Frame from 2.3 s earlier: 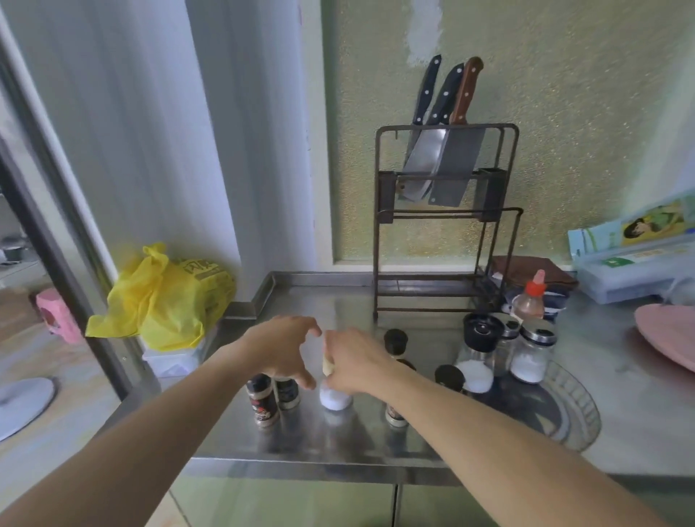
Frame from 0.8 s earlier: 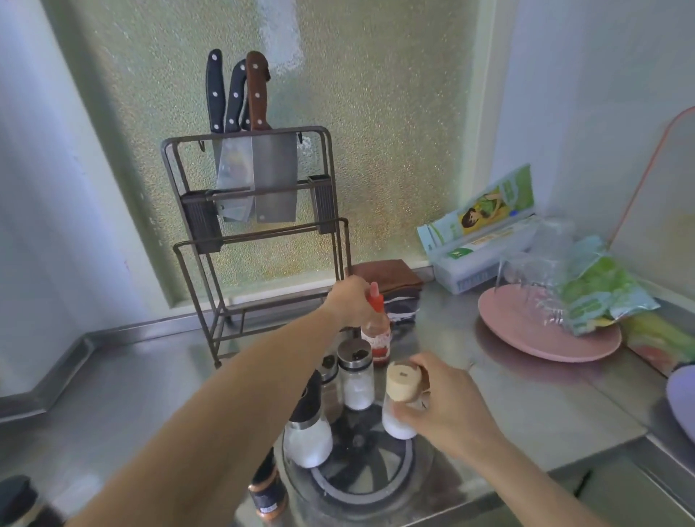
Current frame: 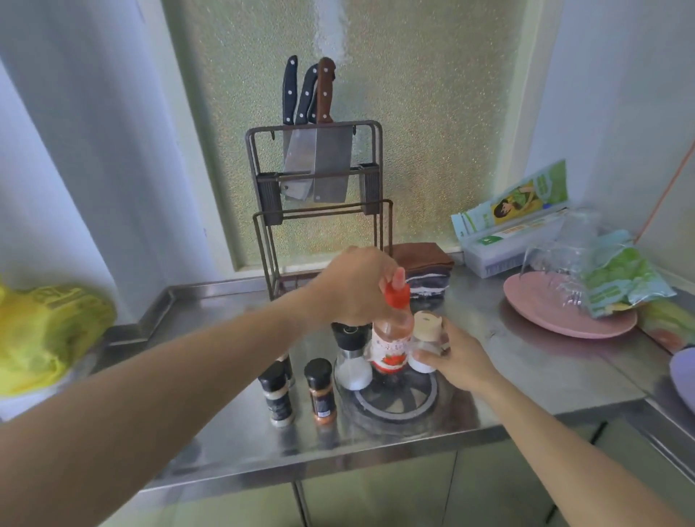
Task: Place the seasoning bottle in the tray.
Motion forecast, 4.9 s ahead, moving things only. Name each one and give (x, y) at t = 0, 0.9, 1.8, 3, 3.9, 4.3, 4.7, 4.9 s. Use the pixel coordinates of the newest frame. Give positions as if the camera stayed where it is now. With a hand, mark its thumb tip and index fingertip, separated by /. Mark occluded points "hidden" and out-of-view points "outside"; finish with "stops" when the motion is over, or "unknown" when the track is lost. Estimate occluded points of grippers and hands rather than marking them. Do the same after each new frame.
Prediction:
sauce bottle with red nozzle: (391, 329) (352, 377) (344, 355) stops
black-capped jar of orange spice: (320, 391) (320, 391) hidden (421, 391) (394, 402) stops
black-capped jar of pale spice: (277, 393) (277, 393) (277, 394) (389, 381) (366, 397) stops
black-capped spice jar with red-marked label: (108, 424) (108, 424) (108, 424) (108, 424) (108, 424) (108, 424) (105, 414) (157, 354)
black-capped spice jar with dark label: (152, 398) (152, 398) (152, 398) (152, 398) (152, 398) (152, 398) (153, 393) (242, 362)
left hand: (415, 320)/(392, 301) (347, 366)/(362, 345) (277, 388)/(277, 356) (385, 373)/(386, 353) (244, 385)/(250, 351) (129, 415)/(109, 378) (115, 421)/(97, 399) (169, 361)/(141, 336)
right hand: (412, 353)/(424, 322) (418, 366)/(435, 346) (313, 390)/(301, 366) (419, 392)/(414, 359) (363, 375)/(365, 333) (158, 388)/(142, 345) (151, 404)/(148, 370) (231, 373)/(231, 332)

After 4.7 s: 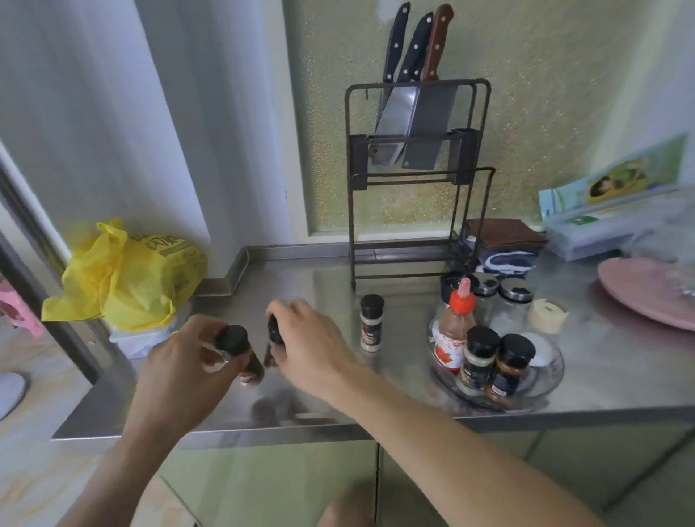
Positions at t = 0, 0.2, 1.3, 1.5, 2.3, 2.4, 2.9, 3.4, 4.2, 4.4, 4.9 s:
black-capped spice jar with red-marked label: (239, 354) (309, 300) (538, 358) (535, 364) stops
black-capped spice jar with dark label: (275, 340) (381, 318) (571, 341) (567, 339) (559, 349) (558, 347) (553, 341) stops
black-capped jar of white seasoning: (371, 323) (371, 323) (371, 323) (371, 323) (371, 323) (374, 322) (384, 285) (530, 292) (498, 320) stops
left hand: (249, 361)/(234, 340) (324, 308)/(299, 281) (553, 345)/(550, 327) (552, 354)/(549, 336) (390, 299)/(394, 277) (388, 325)/(386, 296) (397, 284)/(397, 262) (541, 273)/(550, 255) (524, 287)/(530, 267) (427, 282)/(425, 270) (454, 368)/(447, 352)
right hand: (276, 350)/(273, 318) (376, 326)/(376, 287) (568, 346)/(565, 311) (563, 340)/(558, 309) (563, 346)/(549, 307) (563, 344)/(547, 308) (564, 345)/(540, 310) (591, 348)/(577, 302) (571, 357)/(561, 339) (561, 358)/(555, 340) (560, 362)/(545, 343)

